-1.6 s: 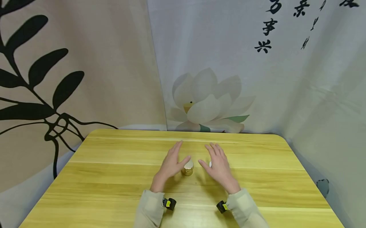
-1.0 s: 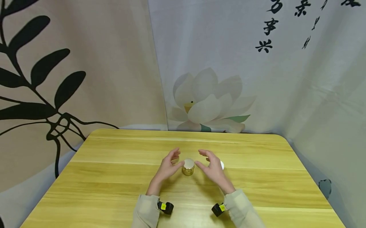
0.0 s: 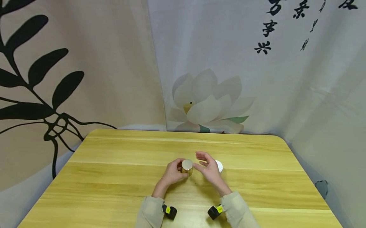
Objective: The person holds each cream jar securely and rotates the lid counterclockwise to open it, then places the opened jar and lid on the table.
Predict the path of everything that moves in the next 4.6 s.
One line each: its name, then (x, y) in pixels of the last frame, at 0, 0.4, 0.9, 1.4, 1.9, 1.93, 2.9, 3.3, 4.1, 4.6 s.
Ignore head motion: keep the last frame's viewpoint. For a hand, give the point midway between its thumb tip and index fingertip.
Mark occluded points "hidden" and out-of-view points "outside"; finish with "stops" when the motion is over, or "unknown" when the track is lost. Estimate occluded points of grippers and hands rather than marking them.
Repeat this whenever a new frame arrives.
gold cream jar body: (187, 172) (187, 171) (188, 162) (192, 147) (195, 138) (195, 137) (201, 127) (201, 129) (202, 131) (200, 133)
gold lid with white lining: (187, 165) (187, 165) (188, 155) (192, 140) (196, 131) (196, 131) (201, 120) (204, 120) (205, 122) (204, 124)
left hand: (184, 168) (185, 168) (186, 159) (190, 144) (193, 136) (193, 136) (197, 126) (199, 126) (200, 130) (200, 131)
right hand: (191, 158) (192, 158) (195, 151) (201, 139) (204, 133) (204, 132) (207, 123) (204, 120) (200, 124) (200, 125)

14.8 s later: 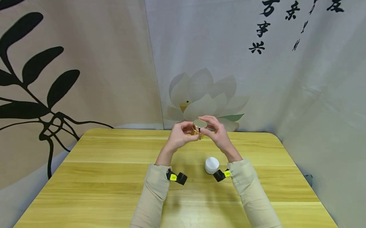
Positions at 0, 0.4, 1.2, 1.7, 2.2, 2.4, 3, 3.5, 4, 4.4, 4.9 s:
gold cream jar body: (196, 133) (196, 133) (196, 133) (196, 134) (196, 134) (196, 134) (195, 133) (185, 138) (176, 143) (172, 146) (168, 147)
gold lid with white lining: (200, 124) (200, 124) (200, 125) (200, 125) (201, 126) (201, 125) (211, 127) (230, 135) (241, 148) (243, 158) (244, 166)
left hand: (196, 132) (196, 132) (196, 132) (196, 133) (196, 133) (196, 133) (191, 135) (182, 140) (173, 145) (169, 147) (165, 148)
right hand: (197, 123) (197, 125) (198, 125) (197, 125) (197, 126) (197, 125) (207, 127) (227, 135) (238, 146) (238, 158) (238, 165)

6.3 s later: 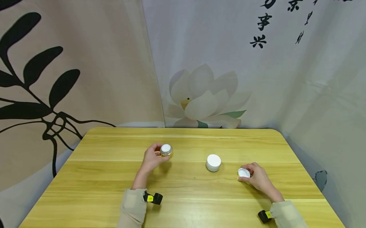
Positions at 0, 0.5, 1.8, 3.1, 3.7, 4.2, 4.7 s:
gold cream jar body: (166, 151) (166, 157) (167, 161) stops
left hand: (164, 152) (164, 158) (165, 162) (203, 157) (208, 160) (209, 162) (209, 163)

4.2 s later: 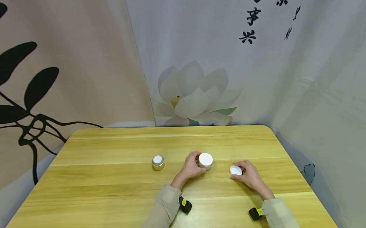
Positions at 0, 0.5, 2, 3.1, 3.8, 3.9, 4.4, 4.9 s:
white cream jar: (205, 161) (205, 161) (196, 142) (193, 132) stops
left hand: (201, 162) (201, 163) (192, 144) (188, 135) stops
right hand: (228, 171) (228, 170) (228, 171) (227, 171) (227, 160) (226, 158) (220, 145) (209, 133)

